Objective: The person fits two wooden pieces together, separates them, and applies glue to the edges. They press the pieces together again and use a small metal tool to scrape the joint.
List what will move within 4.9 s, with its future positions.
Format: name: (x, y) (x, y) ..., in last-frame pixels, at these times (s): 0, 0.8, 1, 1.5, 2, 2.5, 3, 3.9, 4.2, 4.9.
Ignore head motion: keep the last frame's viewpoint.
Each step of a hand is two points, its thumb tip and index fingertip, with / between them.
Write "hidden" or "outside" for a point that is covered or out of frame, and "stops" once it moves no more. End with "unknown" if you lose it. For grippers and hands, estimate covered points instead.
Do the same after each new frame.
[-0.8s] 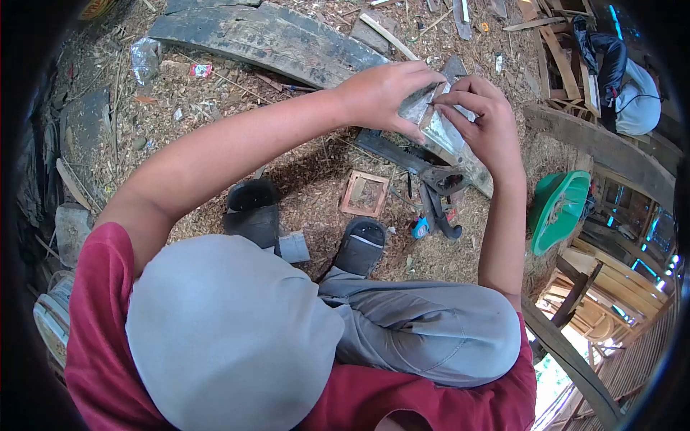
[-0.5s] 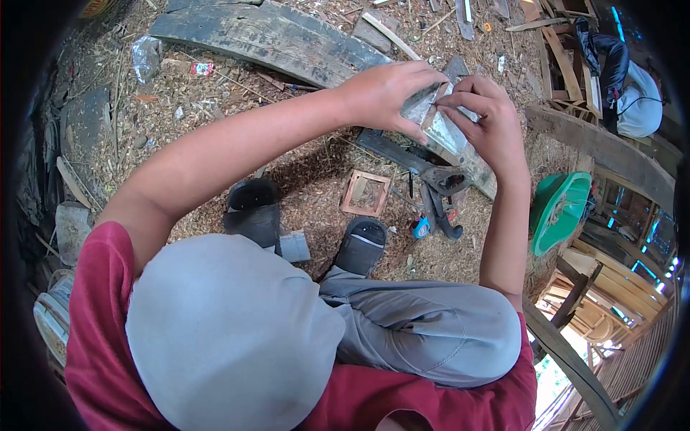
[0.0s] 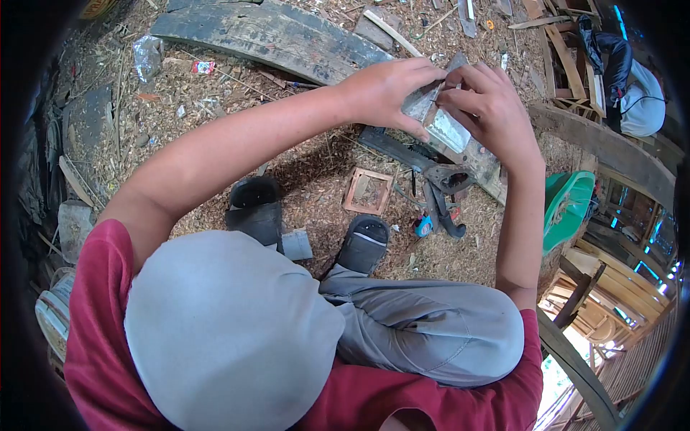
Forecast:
white-painted rectangular wooden board: (448, 129) (448, 129) (448, 129) (449, 128) (452, 113) (449, 112) (448, 111) (446, 110) (443, 106) (447, 112)
small weathered wooden panel: (422, 102) (419, 104) (420, 104) (420, 104) (419, 101) (432, 112) (437, 110) (455, 110) (450, 108) (453, 114)
small hammer with dark handle: hidden (507, 165) (507, 165) (507, 165) (507, 165) (507, 165) (507, 165) (509, 160) (499, 127) (482, 161)
left hand: (421, 136)/(444, 76) (421, 135)/(440, 73) (420, 136)/(441, 74) (419, 136)/(441, 74) (413, 128)/(443, 70) (411, 127)/(439, 67) (410, 125)/(434, 64) (411, 128)/(429, 62) (405, 126)/(426, 60) (409, 127)/(434, 63)
right hand: (453, 112)/(452, 104) (454, 109)/(449, 98) (453, 109)/(448, 98) (452, 108)/(451, 98) (414, 196)/(416, 191) (404, 189)/(406, 185) (490, 129)/(489, 129) (503, 149)/(498, 150) (477, 146)/(474, 146) (461, 110)/(459, 103)

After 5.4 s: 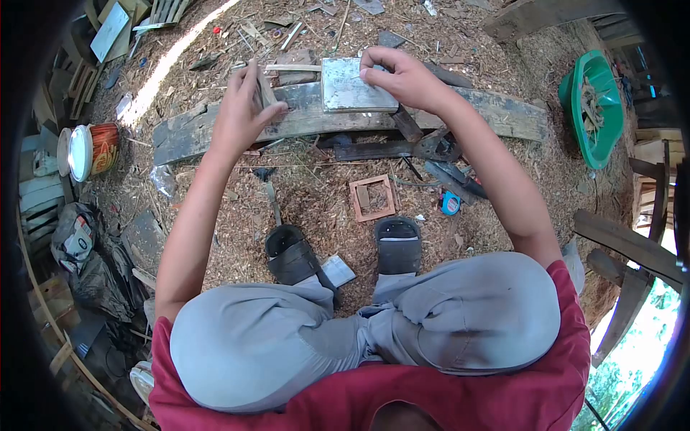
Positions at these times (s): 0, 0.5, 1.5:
white-painted rectangular wooden board: (357, 86) (326, 88) (296, 131)
small weathered wooden panel: (262, 93) (249, 83) (249, 83)
small hammer with dark handle: (402, 117) (370, 113) (317, 105)
left hand: (286, 100)/(260, 55) (306, 96)/(306, 92) (294, 101)/(289, 94)
right hand: (361, 76)/(368, 77) (346, 79)/(351, 79) (307, 98)/(313, 91)

